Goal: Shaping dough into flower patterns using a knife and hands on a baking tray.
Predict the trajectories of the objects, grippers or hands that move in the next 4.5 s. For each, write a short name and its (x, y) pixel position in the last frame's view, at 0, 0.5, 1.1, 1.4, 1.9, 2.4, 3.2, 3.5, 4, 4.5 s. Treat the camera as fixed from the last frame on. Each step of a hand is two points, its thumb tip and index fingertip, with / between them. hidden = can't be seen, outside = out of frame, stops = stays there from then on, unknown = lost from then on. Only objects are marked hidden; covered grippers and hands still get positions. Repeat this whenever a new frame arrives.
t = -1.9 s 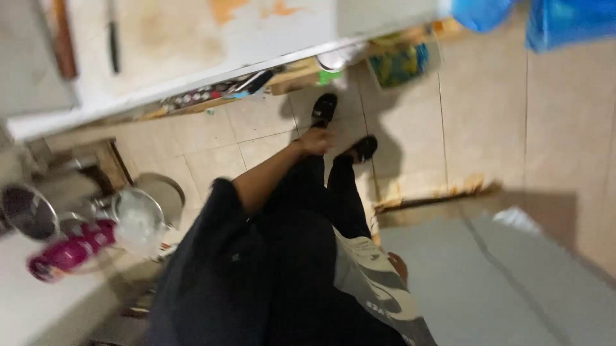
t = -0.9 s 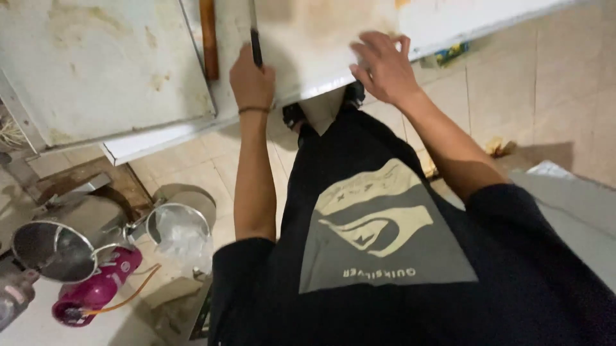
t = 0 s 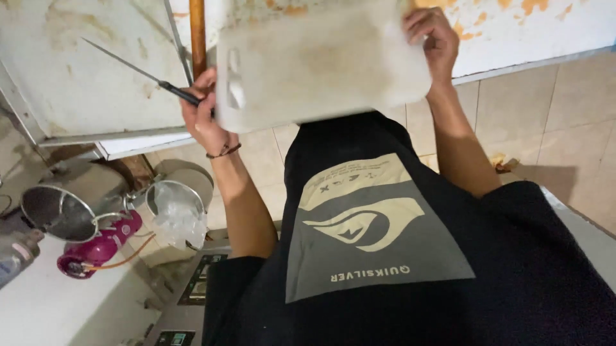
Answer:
black-handled knife: (154, 80) (199, 73) (235, 67) (218, 69) (220, 60) (232, 84) (287, 67) (294, 70) stops
translucent white cutting board: (322, 65) (303, 68) (305, 58) (302, 54) stops
left hand: (215, 91)/(210, 84) (223, 96)/(207, 79) (247, 96)/(240, 84) (238, 95)/(235, 85) (239, 90)/(247, 90) (251, 107)/(245, 94) (282, 105)/(280, 77) (285, 103)/(286, 77) stops

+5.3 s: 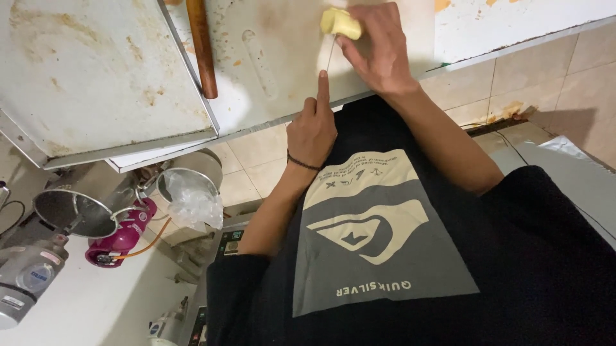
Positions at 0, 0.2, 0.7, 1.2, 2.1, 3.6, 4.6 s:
black-handled knife: (328, 65) (330, 61) (325, 68) (321, 59) (337, 61) (257, 62) (257, 62)
yellow sausage-filled dough roll: (341, 23) (340, 23) (338, 21) (336, 22) (341, 22) (375, 24) (318, 56)
left hand: (317, 103)/(324, 75) (319, 101)/(328, 72) (318, 108)/(323, 81) (309, 100)/(320, 71) (326, 101)/(337, 73) (359, 43)/(358, 35) (317, 76)/(307, 68)
right hand: (340, 32)/(347, 13) (345, 30)/(349, 20) (345, 28)/(346, 16) (336, 23)/(339, 20) (352, 33)/(354, 23) (387, 20)/(384, 2) (318, 50)/(330, 38)

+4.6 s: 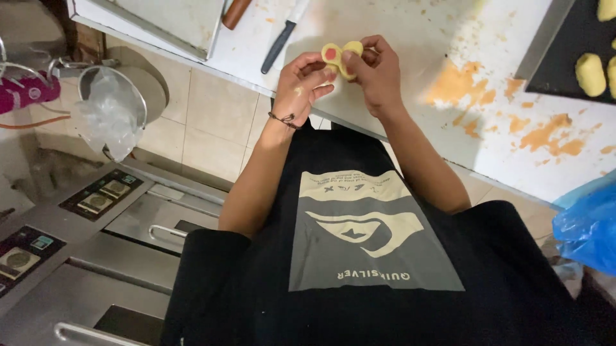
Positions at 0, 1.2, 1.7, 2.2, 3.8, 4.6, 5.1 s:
black-handled knife: (290, 26) (290, 26) (290, 26) (290, 26) (310, 34) (347, 86) (355, 86)
yellow sausage-filled dough roll: (342, 58) hidden hidden outside hidden hidden hidden
yellow sausage-filled dough roll: hidden hidden hidden hidden (544, 83) (378, 73) (382, 67)
left hand: (331, 71)/(327, 60) outside unknown

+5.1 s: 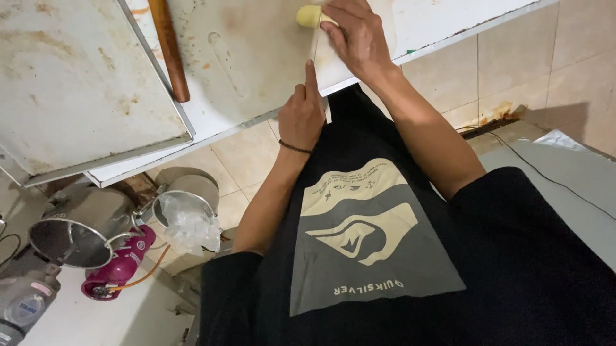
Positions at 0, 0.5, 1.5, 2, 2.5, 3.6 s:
black-handled knife: (313, 54) (304, 68) (324, 58) (291, 72) (255, 38) (255, 38)
yellow sausage-filled dough roll: (315, 16) (317, 17) (321, 18) (326, 13) (331, 8) outside
left hand: (309, 90)/(310, 65) (298, 107)/(298, 81) (323, 91)/(321, 67) (286, 99)/(288, 76) (318, 18)/(313, 18) (327, 10)/(326, 3)
right hand: (323, 21)/(323, 10) (319, 25)/(319, 7) (334, 24)/(335, 13) unknown

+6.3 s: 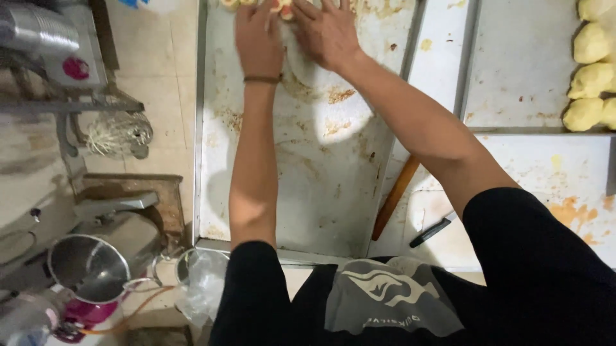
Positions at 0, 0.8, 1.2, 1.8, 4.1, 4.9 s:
black-handled knife: (445, 222) (440, 205) (481, 239) (510, 244) (489, 231) (489, 237)
yellow sausage-filled dough roll: hidden hidden outside (557, 241) (553, 227) (552, 226)
left hand: (272, 15)/outside (433, 223)/(438, 207) (473, 259)/(477, 255) (495, 256)/(509, 249) (473, 250)/(493, 239) (470, 255)/(495, 245)

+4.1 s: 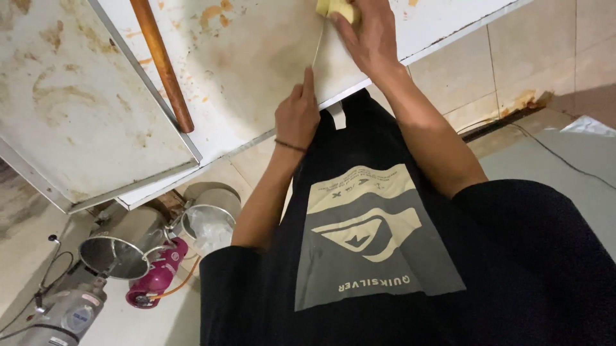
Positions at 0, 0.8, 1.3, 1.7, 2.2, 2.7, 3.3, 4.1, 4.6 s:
black-handled knife: (315, 60) (322, 67) (263, 54) stops
yellow sausage-filled dough roll: (337, 9) (338, 8) (351, 12) (366, 18) (350, 35) (308, 42) (230, 62) (73, 40) hidden
left hand: (306, 92)/(309, 67) (308, 99)/(314, 73) (325, 23)/outside (355, 17)/(353, 4) (344, 51)/(346, 45) (314, 54)/(309, 50) (235, 77)/(200, 67) (73, 49)/(65, 51) outside
right hand: (331, 15)/(345, 6) (356, 9)/(363, 17) unknown

